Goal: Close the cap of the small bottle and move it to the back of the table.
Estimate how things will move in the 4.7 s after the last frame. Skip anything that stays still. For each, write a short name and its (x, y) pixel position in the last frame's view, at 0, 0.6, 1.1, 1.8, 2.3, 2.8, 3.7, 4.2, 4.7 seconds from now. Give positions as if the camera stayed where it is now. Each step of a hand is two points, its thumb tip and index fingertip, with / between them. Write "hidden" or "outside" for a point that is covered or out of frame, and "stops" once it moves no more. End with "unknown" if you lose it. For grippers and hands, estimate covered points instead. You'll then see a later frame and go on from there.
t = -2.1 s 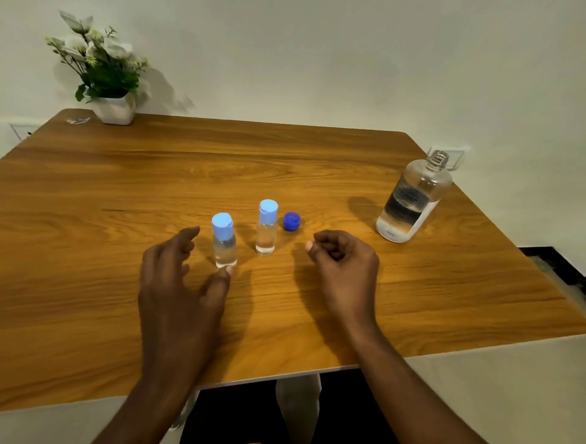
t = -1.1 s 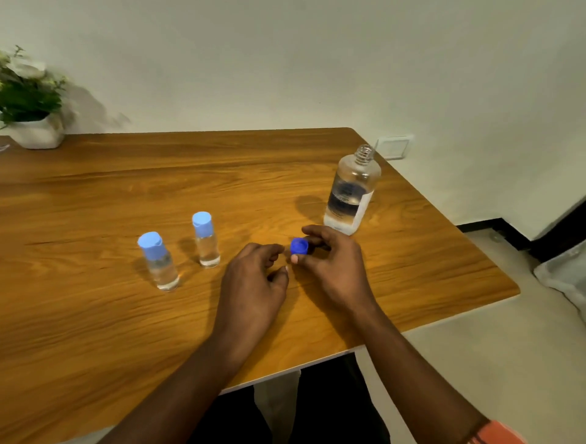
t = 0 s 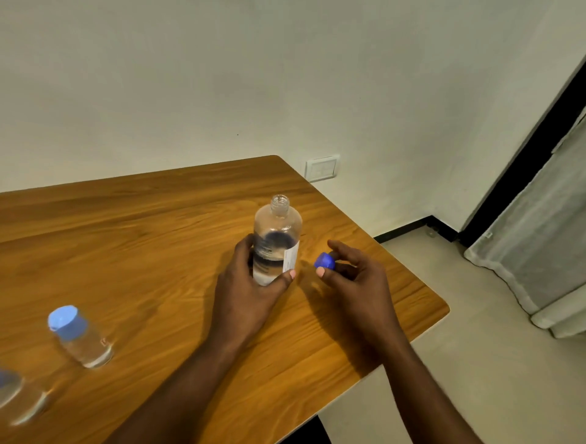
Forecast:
dark blue bottle cap: (325, 262) (328, 209) (323, 215) (322, 216) (316, 214) (307, 211) (301, 217) stops
large clear water bottle: (277, 244) (298, 260) (301, 260) (301, 260) (298, 260) (296, 261) stops
left hand: (298, 272)/(266, 234) (311, 298)/(286, 242) (311, 298)/(282, 241) (312, 298)/(282, 240) (310, 295)/(281, 239) (312, 297)/(282, 243) (286, 302)/(257, 252) (123, 377)/(122, 346) (85, 391)/(70, 348)
right hand: (320, 267)/(328, 239) (334, 221)/(325, 187) (323, 217)/(316, 196) (301, 215)/(312, 198) (324, 219)/(304, 195) (284, 218)/(302, 211) (272, 250)/(292, 223) (137, 341)/(126, 310) (89, 364)/(68, 360)

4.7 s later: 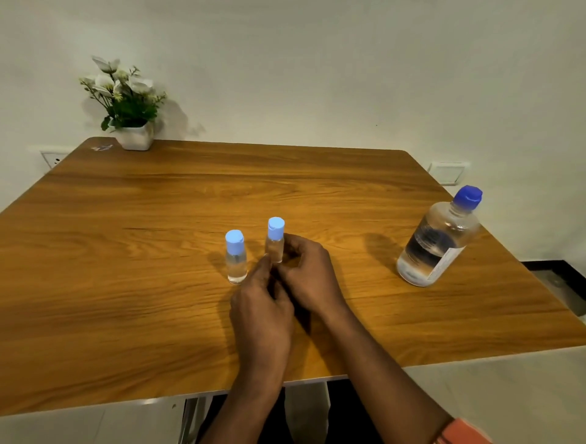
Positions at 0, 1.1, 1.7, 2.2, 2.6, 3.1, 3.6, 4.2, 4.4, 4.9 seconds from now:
small bottle with light blue cap: (275, 241) (361, 171) (373, 145) stops
left hand: (276, 277)/(272, 246) (340, 184)/(336, 185) (355, 152)/(350, 152) (353, 151)/(350, 146) (352, 152)/(348, 152) (344, 174)/(343, 171) (338, 214)/(339, 205) (270, 293)/(274, 282) (236, 307)/(225, 280) (225, 276)/(216, 262)
right hand: (274, 263)/(266, 255) (352, 181)/(354, 179) (369, 151)/(368, 153) (364, 149)/(368, 151) (364, 155)/(373, 157) (359, 176)/(367, 176) (346, 215)/(355, 206) (276, 274)/(286, 250) (241, 283)/(263, 254) (231, 267)/(236, 268)

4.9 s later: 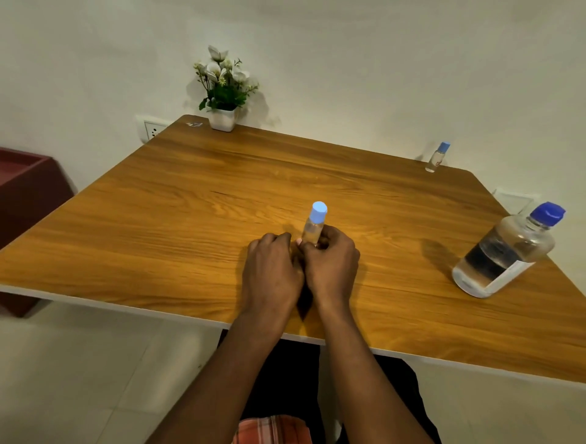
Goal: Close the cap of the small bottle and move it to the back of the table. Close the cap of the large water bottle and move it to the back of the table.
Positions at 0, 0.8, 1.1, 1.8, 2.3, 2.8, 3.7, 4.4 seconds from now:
small bottle with light blue cap: (314, 226) (405, 176) (419, 160) (423, 151) stops
left hand: (297, 243)/(289, 231) (383, 183)/(377, 184) (399, 166)/(391, 168) (403, 159)/(399, 159) (395, 168)/(388, 169) (378, 202)/(375, 200) (456, 282)/(445, 258) (439, 265)/(426, 246)
right hand: (300, 238)/(305, 240) (393, 182)/(397, 183) (409, 165)/(413, 166) (413, 157)/(422, 162) (402, 178)/(407, 178) (389, 209)/(395, 202) (475, 285)/(515, 285) (452, 261)/(500, 252)

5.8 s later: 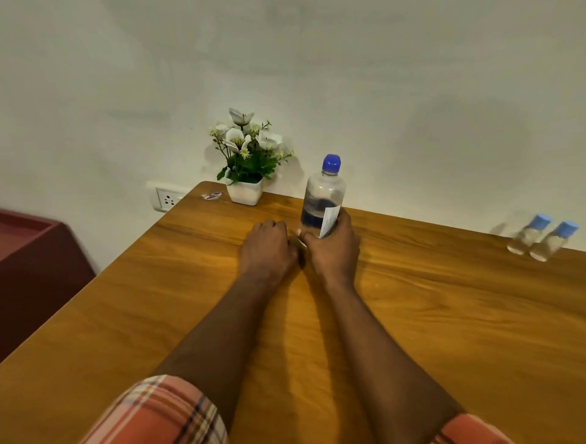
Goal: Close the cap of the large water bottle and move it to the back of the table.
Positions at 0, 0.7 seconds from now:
dark blue bottle cap: (331, 164) (308, 143)
large clear water bottle: (321, 205) (303, 179)
left hand: (296, 235)/(285, 234) (285, 206)/(277, 204)
right hand: (296, 227)/(330, 206) (287, 200)/(310, 186)

